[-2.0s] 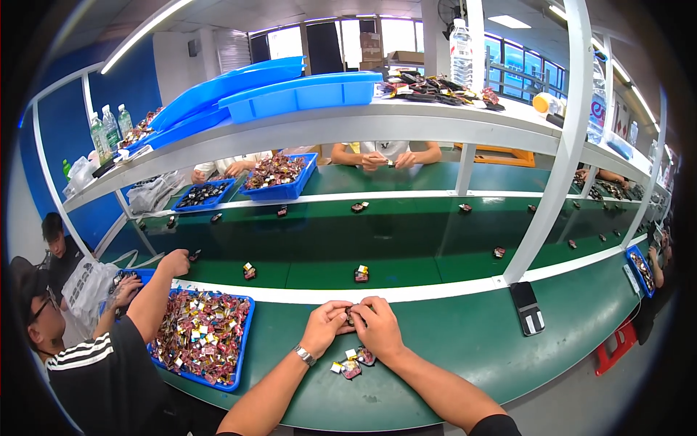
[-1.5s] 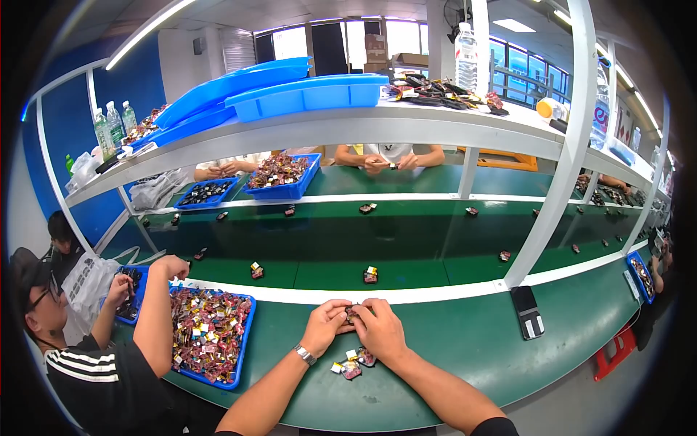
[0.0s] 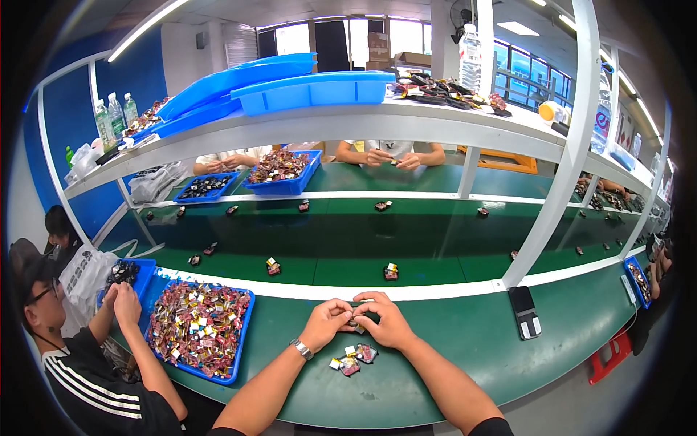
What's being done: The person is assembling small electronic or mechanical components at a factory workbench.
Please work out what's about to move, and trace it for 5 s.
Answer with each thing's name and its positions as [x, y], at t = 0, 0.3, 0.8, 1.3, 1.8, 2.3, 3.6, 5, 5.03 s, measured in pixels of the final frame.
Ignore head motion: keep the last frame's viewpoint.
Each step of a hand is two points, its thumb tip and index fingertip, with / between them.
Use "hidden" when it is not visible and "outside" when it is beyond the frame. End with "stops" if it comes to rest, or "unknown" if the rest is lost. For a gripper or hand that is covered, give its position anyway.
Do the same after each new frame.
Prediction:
small black module with circuit board: [356, 320] [358, 319] [357, 315] [359, 318] [355, 316] [355, 316] [353, 315] [440, 87] [455, 74]
black module with red board and yellow battery: [391, 271] [395, 272] [392, 318] hidden hidden hidden [397, 319] stops
right hand: [357, 319]/[356, 314] [391, 275]/[403, 262] [388, 325]/[391, 304] [363, 323]/[360, 317] [357, 322]/[356, 316] [354, 323]/[351, 316] [357, 317]/[358, 311] [426, 119]/[440, 103] [437, 80]/[451, 66]

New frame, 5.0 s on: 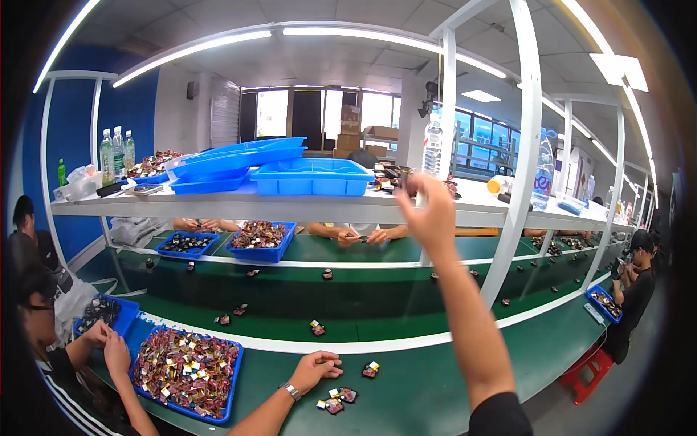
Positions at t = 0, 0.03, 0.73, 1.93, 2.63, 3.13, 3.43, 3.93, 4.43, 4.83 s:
small black module with circuit board: [407, 182] [419, 171] hidden hidden hidden hidden hidden hidden hidden hidden
black module with red board and yellow battery: [370, 370] [370, 370] [373, 368] [331, 362] [333, 363] [340, 366] stops
right hand: [396, 207]/[407, 194] [405, 176]/[417, 164] [367, 377]/[375, 354] [339, 365]/[339, 354] [340, 369]/[339, 363] [342, 369]/[342, 363] [344, 368]/[342, 362] [345, 371]/[344, 367] [343, 374]/[343, 372] [338, 372]/[338, 367]

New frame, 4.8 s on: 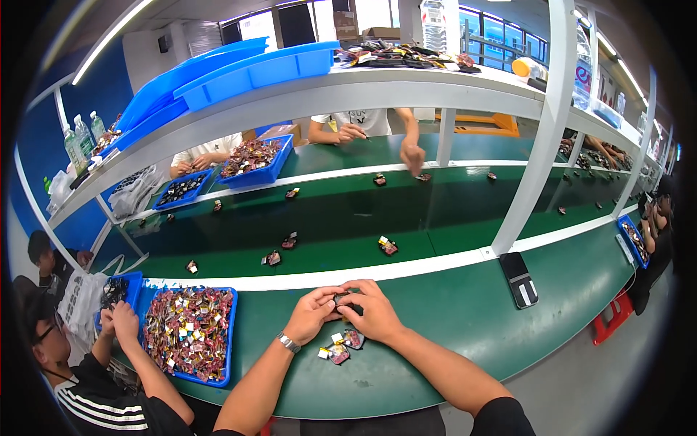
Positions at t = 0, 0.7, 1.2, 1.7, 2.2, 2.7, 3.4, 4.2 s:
black module with red board and yellow battery: [342, 302] [348, 300] [353, 297] [350, 297] [356, 295] [340, 299] [360, 296] [340, 296]

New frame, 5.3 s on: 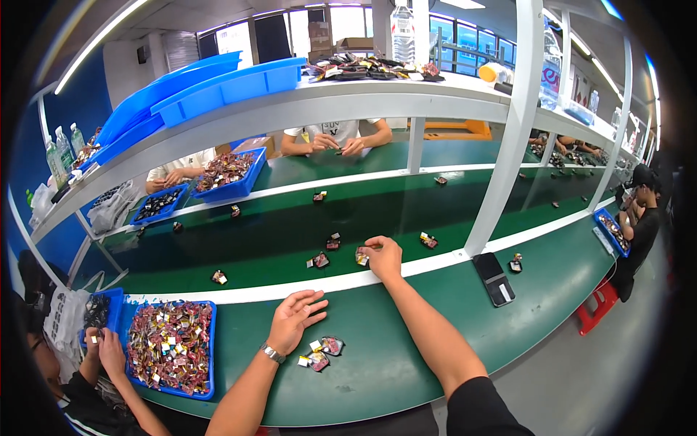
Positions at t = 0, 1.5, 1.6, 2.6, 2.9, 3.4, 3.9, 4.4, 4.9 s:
black module with red board and yellow battery: [428, 240] [291, 311] [291, 311] [301, 310] [307, 311] stops
right hand: [364, 248]/[369, 245] [320, 306]/[315, 297] [320, 307]/[315, 296] [325, 315]/[322, 311] [323, 317]/[322, 312] [320, 315]/[317, 310] [317, 315]/[315, 310] [313, 318]/[309, 311] [312, 316]/[307, 309]

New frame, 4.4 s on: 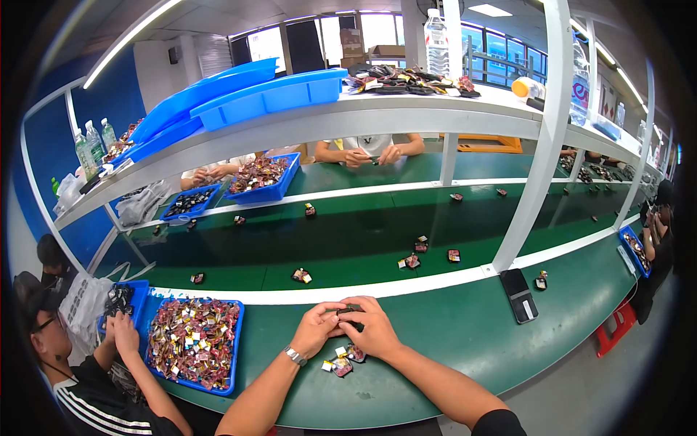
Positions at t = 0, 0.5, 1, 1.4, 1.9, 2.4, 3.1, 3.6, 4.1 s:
black module with red board and yellow battery: [347, 314] [345, 314] [343, 314] [342, 314] [344, 316] [298, 280] [308, 279] stops
black module with red board and silver battery: [411, 262] [411, 262] [411, 262] [411, 262] [411, 262] [411, 262] [411, 262] [466, 254] [365, 309]
black module with red board: [420, 245] [420, 245] [420, 245] [420, 245] [420, 245] [420, 245] [420, 245] [420, 245] [472, 234]
left hand: [338, 316]/[343, 307] [335, 315]/[341, 306] [337, 314]/[345, 305] [337, 313]/[344, 304] [337, 313]/[341, 304] [291, 274]/[293, 270] [433, 267]/[421, 247] [433, 275]/[432, 258] [344, 330]/[348, 308]
right hand: [345, 323]/[341, 317] [343, 322]/[339, 315] [348, 317]/[347, 313] [346, 319]/[345, 312] [345, 316]/[345, 312] [441, 250]/[447, 237] [464, 262]/[469, 250] [454, 284]/[468, 262] [459, 244]/[471, 238]

